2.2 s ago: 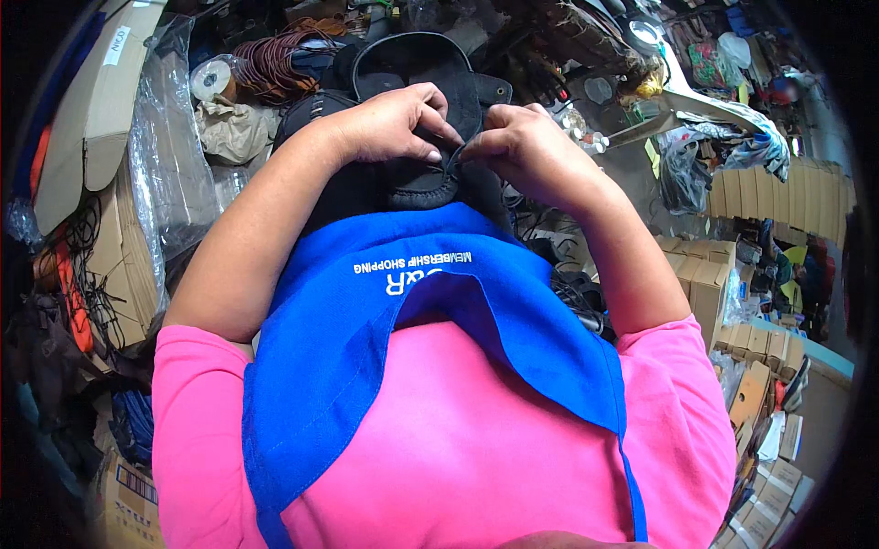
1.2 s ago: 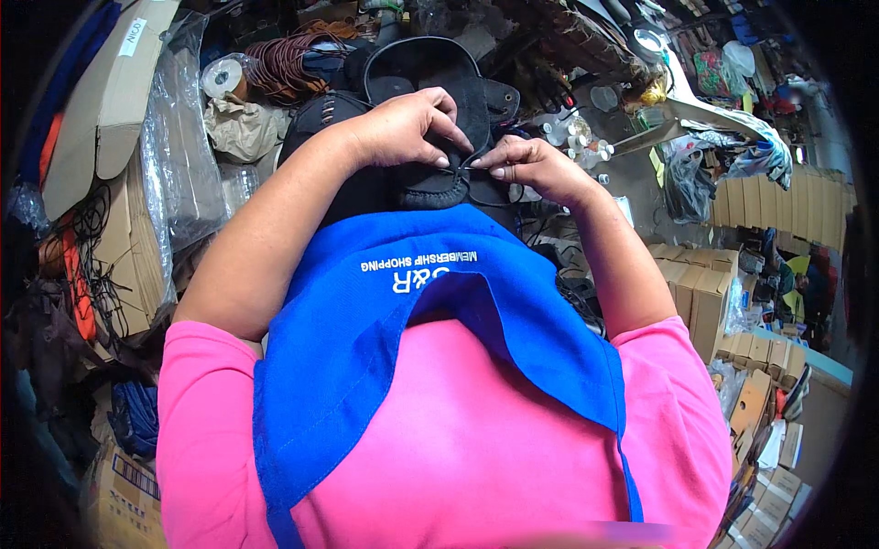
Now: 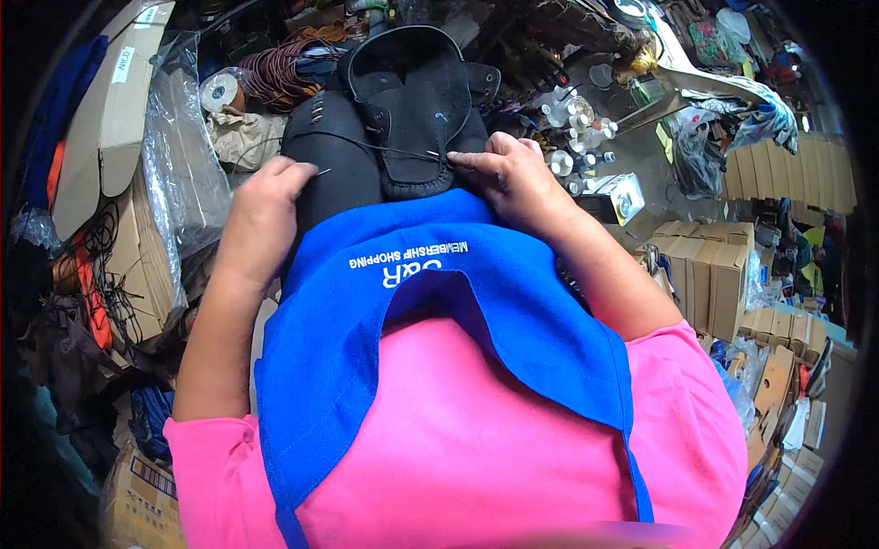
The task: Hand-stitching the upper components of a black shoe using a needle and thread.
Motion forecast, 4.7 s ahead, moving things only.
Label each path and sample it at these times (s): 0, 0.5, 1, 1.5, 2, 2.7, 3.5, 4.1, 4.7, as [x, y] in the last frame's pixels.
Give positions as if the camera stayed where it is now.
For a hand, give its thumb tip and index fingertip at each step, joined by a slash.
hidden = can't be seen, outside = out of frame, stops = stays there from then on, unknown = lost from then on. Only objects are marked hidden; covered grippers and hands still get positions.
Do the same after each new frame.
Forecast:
metal sewing needle: [323, 172] [403, 164] [423, 158] [425, 159] [429, 156] [436, 160] [477, 143] hidden hidden
black thread: [378, 148] [404, 150] [443, 167] [444, 167] [444, 165] [436, 165] [449, 157] [434, 157] [432, 157]
left hand: [297, 186]/[312, 167] [379, 170]/[383, 161] [395, 163]/[410, 156] [404, 167]/[413, 160] [413, 155]/[418, 150] [423, 165]/[420, 156] [418, 160]/[418, 150] [385, 170]/[393, 164] [343, 106]/[349, 109]
right hand: [475, 181]/[452, 160] [480, 180]/[455, 160] [489, 158]/[456, 153] [479, 165]/[453, 156] [472, 168]/[450, 153] [446, 163]/[446, 154] [496, 140]/[500, 134] [479, 159]/[461, 152] [519, 60]/[501, 74]

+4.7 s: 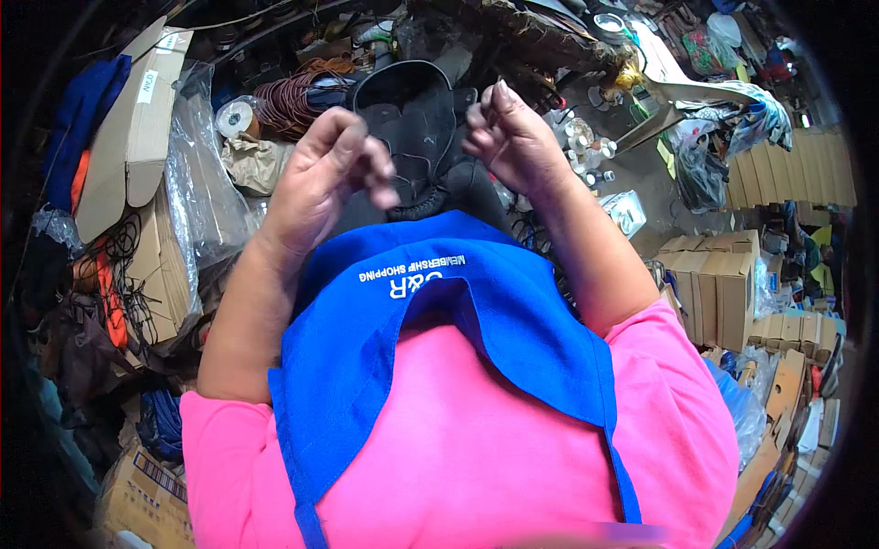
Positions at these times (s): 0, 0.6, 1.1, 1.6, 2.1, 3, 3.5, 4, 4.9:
metal sewing needle: hidden hidden [434, 159] [424, 177] hidden hidden hidden hidden hidden
metal sewing needle: hidden [497, 148] [446, 176] [440, 182] hidden hidden hidden hidden hidden
left hand: [346, 133]/[352, 136] [371, 167]/[375, 132] [427, 176]/[430, 160] [414, 186]/[438, 174] [417, 171]/[432, 153] [354, 194]/[358, 169] [325, 168]/[309, 184] [282, 100]/[292, 128] [406, 217]/[404, 192]
right hand: [505, 86]/[490, 100] [522, 157]/[514, 141] [468, 172]/[458, 165] [468, 191]/[452, 186] [450, 187]/[446, 186] [575, 140]/[550, 145] [491, 191]/[512, 199] [536, 200]/[524, 207] [485, 191]/[508, 187]

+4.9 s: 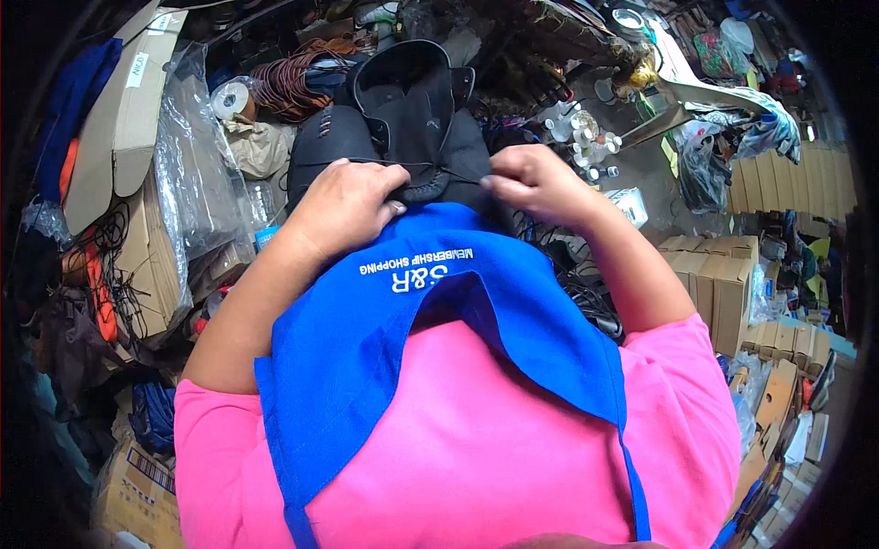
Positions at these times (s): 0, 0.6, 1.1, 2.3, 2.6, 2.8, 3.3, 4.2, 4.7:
metal sewing needle: hidden [451, 161] [433, 163] [450, 162] [454, 161] [454, 160] [428, 159] [429, 162] [432, 165]
black thread: [442, 173] [442, 169] hidden hidden [455, 171] [454, 171] [414, 165] [442, 170] [445, 172]
left hand: [404, 208]/[402, 182] [431, 141]/[440, 120] [414, 153]/[440, 124] [417, 158]/[442, 142] [421, 158]/[448, 141] [418, 157]/[444, 140] [369, 176]/[398, 152] [393, 166]/[405, 158] [399, 169]/[409, 162]
right hand: [488, 184]/[513, 181] [486, 176]/[469, 160] [471, 168]/[469, 164] [473, 167]/[457, 154] [478, 167]/[459, 159] [467, 167]/[453, 159] [472, 188]/[448, 167] [469, 157]/[449, 156] [466, 160]/[448, 158]

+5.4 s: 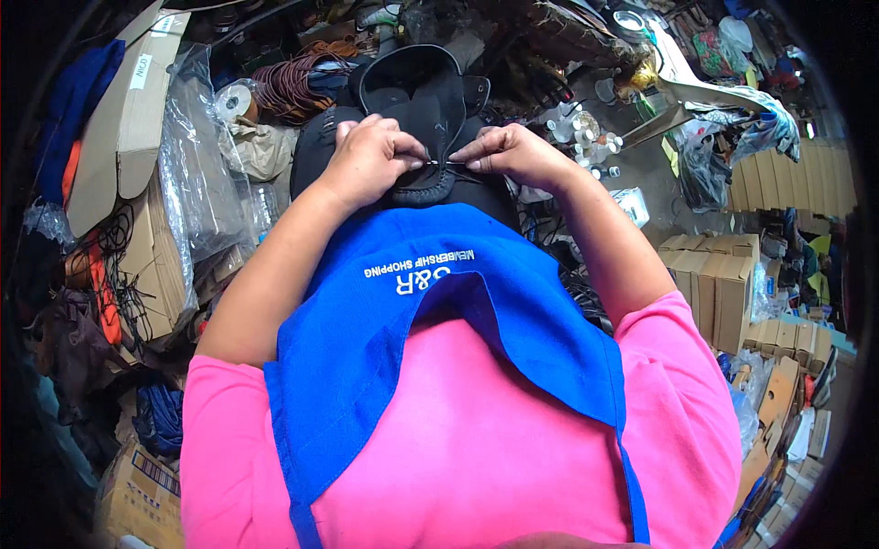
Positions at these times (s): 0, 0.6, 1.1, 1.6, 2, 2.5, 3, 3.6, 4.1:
metal sewing needle: [430, 162] [451, 162] [452, 159] [479, 156] [473, 146] hidden hidden [514, 161] [454, 159]
black thread: [450, 173] [448, 168] [448, 167] [458, 172] [454, 162] [439, 167] [432, 168] [423, 168] [453, 163]
left hand: [414, 167]/[418, 160] [414, 171]/[415, 156] [414, 165]/[413, 157] [427, 163]/[426, 152] [423, 169]/[422, 159] [387, 178]/[396, 169] [418, 139]/[424, 148] [302, 143]/[302, 125] [434, 158]/[434, 144]
right hand: [471, 170]/[452, 157] [460, 171]/[451, 154] [463, 162]/[469, 160] [492, 170]/[496, 170] [492, 146]/[491, 136] [490, 165]/[468, 156] [499, 82]/[469, 95] [531, 174]/[520, 161] [475, 156]/[468, 148]

